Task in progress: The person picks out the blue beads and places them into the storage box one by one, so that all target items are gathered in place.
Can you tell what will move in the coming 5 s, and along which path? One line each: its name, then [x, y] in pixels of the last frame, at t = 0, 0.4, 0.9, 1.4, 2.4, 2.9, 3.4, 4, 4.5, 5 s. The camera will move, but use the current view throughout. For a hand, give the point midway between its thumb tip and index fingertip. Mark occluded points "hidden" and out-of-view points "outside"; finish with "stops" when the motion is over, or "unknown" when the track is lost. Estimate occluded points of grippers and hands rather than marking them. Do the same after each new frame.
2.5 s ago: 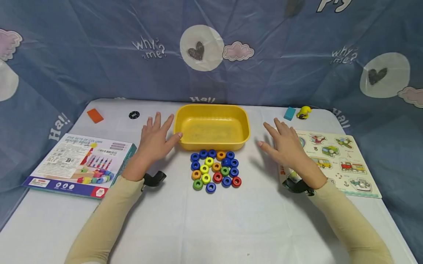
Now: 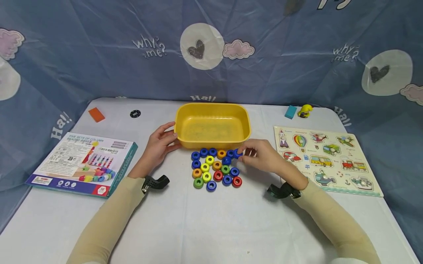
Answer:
blue ring bead: [237, 154] [208, 129] [186, 134] stops
blue ring bead: [235, 172] [235, 172] [235, 172] [235, 172] [234, 172] [234, 173] [217, 137] [195, 131] stops
right hand: [234, 156] [205, 131] [183, 133] [200, 128] [230, 174] [230, 174] [212, 138] [188, 130] [190, 130] [220, 131]

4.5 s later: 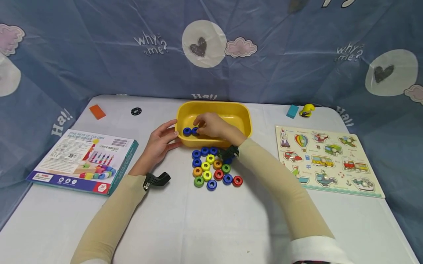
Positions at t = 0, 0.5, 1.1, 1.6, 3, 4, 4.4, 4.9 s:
blue ring bead: [232, 153] [232, 153] [232, 153] [232, 155] [205, 125] stops
right hand: [191, 129] [222, 130] [231, 156] [229, 158] [199, 124] [196, 123] [209, 123] [226, 153]

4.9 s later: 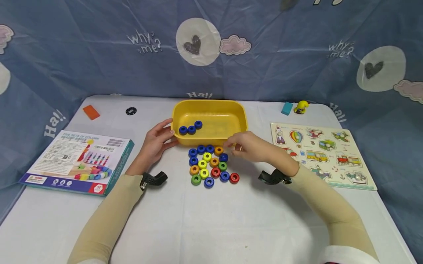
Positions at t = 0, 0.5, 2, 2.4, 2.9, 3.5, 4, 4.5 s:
blue ring bead: [223, 157] [224, 158] [204, 127] [199, 130] stops
right hand: [222, 151] [218, 159] [200, 130] [195, 132] [198, 128] [221, 154] [219, 180] [220, 179]

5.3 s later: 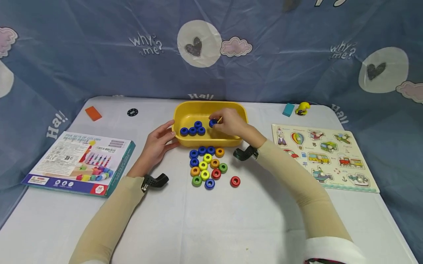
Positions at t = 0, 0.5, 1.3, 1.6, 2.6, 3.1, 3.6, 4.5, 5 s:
blue ring bead: [210, 184] [210, 184] [210, 184] [210, 184] [209, 185] [209, 184] [215, 127] [213, 124] hidden
right hand: [207, 123] [201, 125] [207, 123] [215, 141] [204, 189] [205, 186] [209, 129] [208, 124] [196, 129]

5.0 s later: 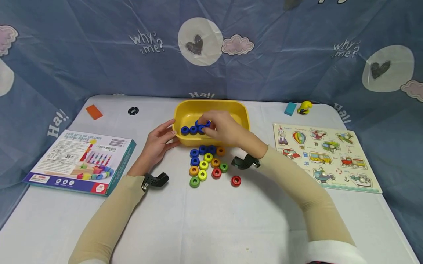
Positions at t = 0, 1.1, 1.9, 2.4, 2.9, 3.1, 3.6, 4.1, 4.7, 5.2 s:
blue ring bead: [195, 162] [195, 161] [211, 112] [221, 118] [217, 122] stops
blue ring bead: [194, 153] [194, 153] [194, 153] [194, 153] [194, 153] [194, 153] [194, 153] [194, 153] [196, 156] [194, 139]
right hand: [196, 129] [187, 164] [204, 113] [215, 119] [212, 122] [213, 119] [191, 139] [187, 155] [187, 158] [186, 140]

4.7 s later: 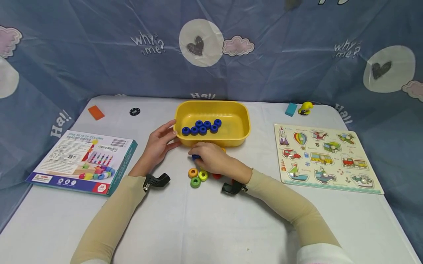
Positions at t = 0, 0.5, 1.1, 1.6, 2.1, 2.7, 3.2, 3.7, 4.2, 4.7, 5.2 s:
blue ring bead: [196, 156] [195, 139] [221, 128] stops
blue ring bead: [212, 150] [212, 150] [212, 150] [212, 150] [212, 150] [214, 156] [215, 156] [224, 116] [225, 122] stops
right hand: [188, 158] [186, 140] [215, 128] [217, 125] [208, 146] [208, 155] [209, 156] [217, 118] [220, 122] [220, 118] [199, 151]

